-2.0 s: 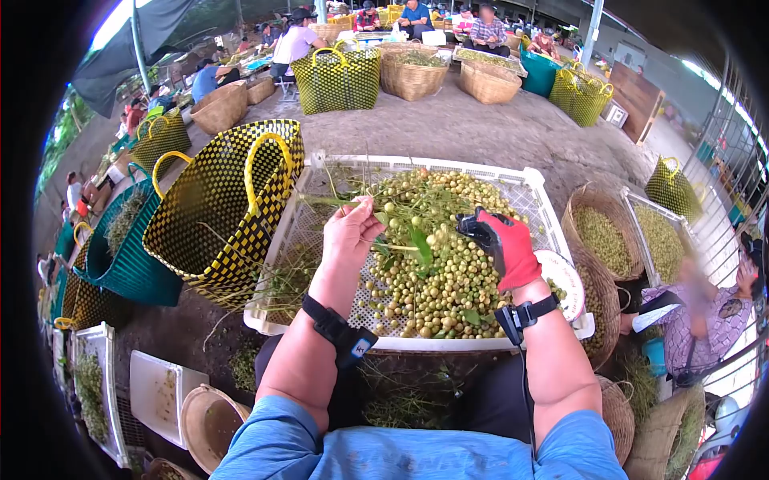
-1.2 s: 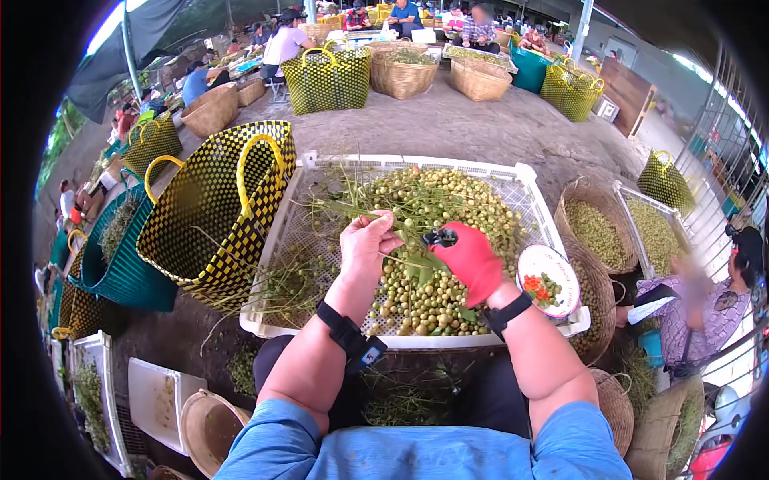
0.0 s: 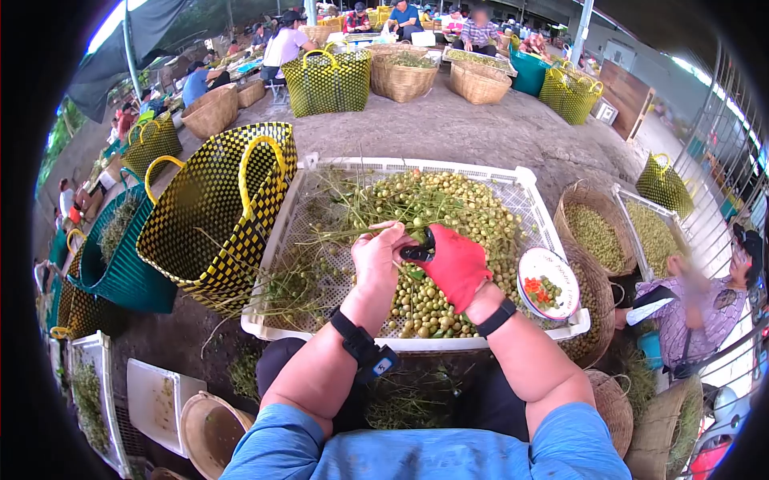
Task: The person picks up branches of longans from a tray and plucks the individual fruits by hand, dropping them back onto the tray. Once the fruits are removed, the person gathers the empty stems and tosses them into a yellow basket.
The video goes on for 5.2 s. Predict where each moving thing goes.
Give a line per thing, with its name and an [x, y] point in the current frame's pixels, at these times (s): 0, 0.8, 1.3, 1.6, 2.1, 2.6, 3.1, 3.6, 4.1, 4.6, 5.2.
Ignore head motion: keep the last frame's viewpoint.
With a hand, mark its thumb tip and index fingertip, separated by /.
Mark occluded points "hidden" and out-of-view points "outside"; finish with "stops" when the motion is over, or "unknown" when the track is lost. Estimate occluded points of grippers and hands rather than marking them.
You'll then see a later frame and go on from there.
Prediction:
leafy longan branch bunch: [384, 233] [390, 235] [380, 223] [378, 223] [387, 227] [424, 231] [378, 225] [387, 231] [369, 229] [389, 230] [367, 222]
left hand: [398, 224]/[395, 222] [400, 227]/[400, 227] [369, 213]/[371, 213] [366, 212]/[370, 210] [383, 214]/[381, 211] [432, 241]/[435, 228] [373, 209]/[380, 210] [373, 214]/[380, 213] [356, 211]/[363, 209] [380, 217]/[383, 215] [357, 211]/[361, 207]
right hand: [413, 252]/[432, 243] [419, 249]/[421, 248] [468, 250]/[473, 249] [531, 257]/[539, 248] [462, 238]/[461, 217] [438, 248]/[439, 242] [496, 200]/[492, 194] [437, 234]/[439, 217] [458, 247]/[458, 227] [434, 242]/[433, 230] [453, 229]/[455, 223]

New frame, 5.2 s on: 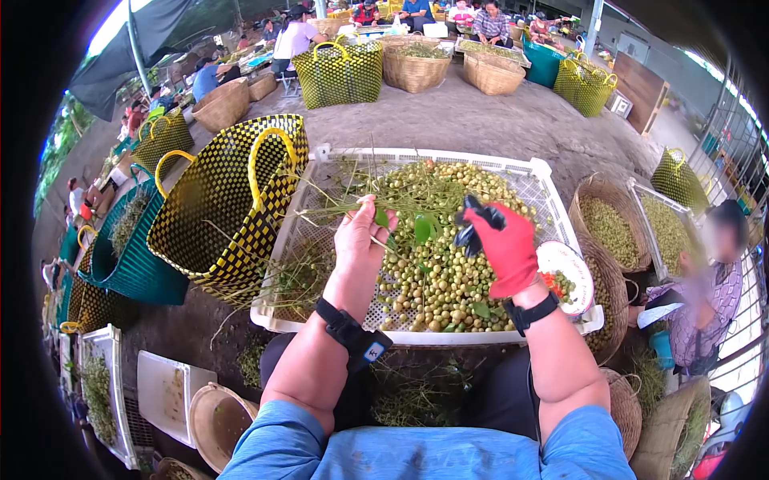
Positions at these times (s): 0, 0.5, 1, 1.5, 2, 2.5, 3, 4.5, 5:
leafy longan branch bunch: [377, 214] [399, 219] [400, 223] [404, 225] [380, 205] [406, 223] [380, 214] [385, 333] hidden
left hand: [367, 201]/[371, 198] [393, 208]/[398, 204] [390, 211]/[393, 208] [390, 211]/[393, 208] [376, 197]/[374, 191] [419, 218]/[420, 213] [370, 202]/[373, 195] [391, 340]/[398, 335] [422, 291]/[434, 279]
right hand: [464, 221]/[467, 215] [432, 235]/[434, 223] [438, 234]/[438, 227] [436, 241]/[439, 235] [455, 229]/[434, 237] [444, 228]/[434, 230] [523, 235]/[525, 237] [490, 247]/[497, 234] [486, 250]/[495, 244]

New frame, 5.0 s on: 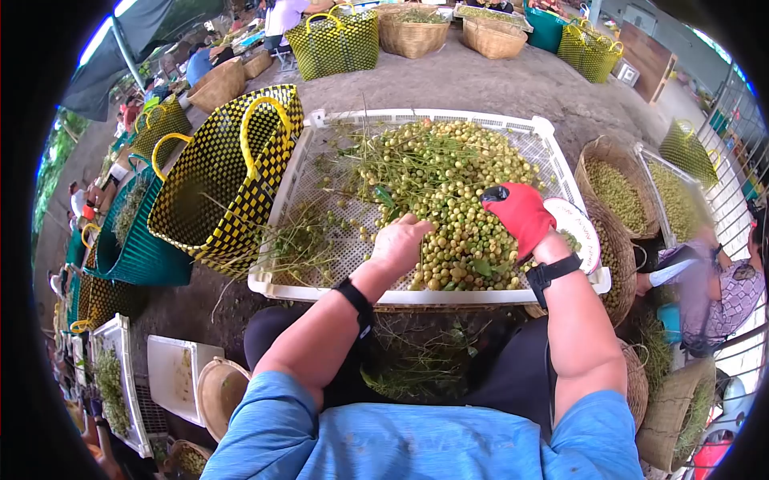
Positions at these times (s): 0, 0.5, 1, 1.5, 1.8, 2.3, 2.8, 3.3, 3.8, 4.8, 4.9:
bundle of thin longan stems: hidden hidden [370, 148] [363, 162] [374, 174] [362, 175] [372, 170] [388, 179] [371, 172] [341, 169] [342, 170]
left hand: [419, 248]/[431, 235] [410, 211]/[415, 206] [359, 140]/[368, 136] [366, 158]/[373, 150] [367, 161]/[375, 159] [356, 166]/[362, 163] [364, 163]/[370, 151] [396, 179]/[395, 175] [375, 162]/[371, 162] [343, 161]/[334, 168] [342, 162]/[336, 167]
right hand: [485, 203]/[494, 198] [475, 201]/[480, 198] [427, 188]/[437, 143] [418, 176]/[427, 134] [417, 199]/[422, 194] [455, 195]/[462, 196] [436, 177]/[441, 151] [432, 184]/[436, 171] [418, 211]/[409, 195] [430, 198]/[433, 193] [432, 196]/[438, 193]

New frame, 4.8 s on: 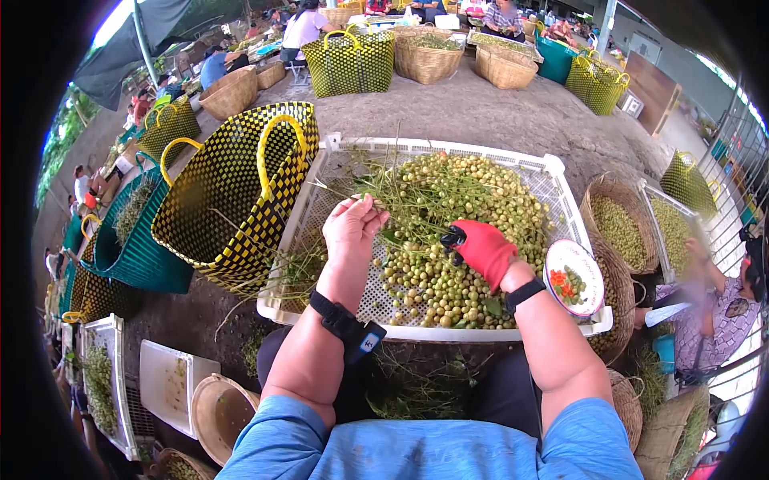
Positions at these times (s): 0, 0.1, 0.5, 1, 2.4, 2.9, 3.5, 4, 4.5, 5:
bundle of thin longan stems: [365, 204] [365, 205] [324, 190] [356, 207] [393, 223] [334, 169] [382, 201] [386, 203] [354, 180] [460, 218]
left hand: [367, 196]/[358, 202] [366, 197]/[360, 201] [317, 187]/[317, 188] [350, 198]/[348, 204] [409, 241]/[411, 226] [347, 164]/[355, 169] [397, 198]/[392, 200] [401, 199]/[405, 201] [374, 185]/[373, 186] [455, 242]/[464, 234]
right hand: [449, 239]/[452, 233] [452, 237]/[458, 234] [460, 233]/[467, 208] [413, 245]/[408, 247] [440, 241]/[438, 235] [472, 235]/[469, 212] [453, 236]/[456, 231] [472, 235]/[474, 225] [491, 235]/[497, 216] [450, 217]/[451, 178]

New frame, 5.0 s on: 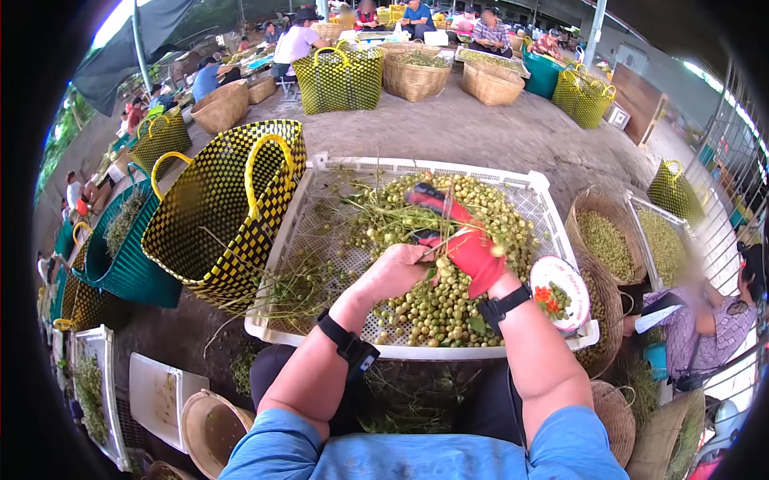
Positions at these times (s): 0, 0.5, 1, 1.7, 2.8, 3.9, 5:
bundle of thin longan stems: [442, 240] [354, 204] [373, 221] [323, 212] [325, 216] [350, 220] [368, 241]
left hand: [437, 264]/[446, 255] [361, 206]/[364, 207] [372, 211]/[376, 214] [320, 201]/[326, 204] [302, 207]/[310, 208] [363, 209]/[361, 212] [352, 216]/[357, 220]
right hand: [432, 238]/[433, 200] [472, 233]/[493, 238] [403, 262]/[406, 241] [445, 238]/[453, 206] [456, 236]/[457, 222] [446, 251]/[448, 241] [409, 252]/[405, 238]

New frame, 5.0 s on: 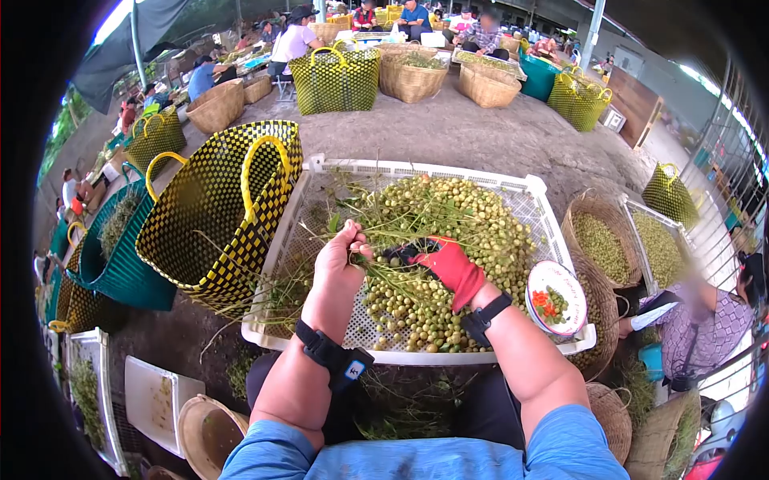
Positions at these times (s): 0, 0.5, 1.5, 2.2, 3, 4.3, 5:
bundle of thin longan stems: [368, 247] [334, 243] [393, 259] [358, 250] [332, 252] hidden hidden
tangled clump of fruiting longan branches: [421, 211] [421, 211] [421, 211] [421, 211] [421, 211] [430, 196] [405, 223]
left hand: [351, 221]/[356, 225] [314, 213]/[319, 217] [374, 231]/[379, 234] [341, 225]/[346, 228] [319, 224]/[331, 238] [427, 424]/[430, 403] [384, 259]/[381, 252]
right hand: [409, 258]/[405, 244] [444, 256]/[451, 235] [412, 266]/[407, 237] [430, 279]/[431, 273] [429, 228]/[439, 196] [455, 172]/[465, 151] [419, 266]/[429, 247]

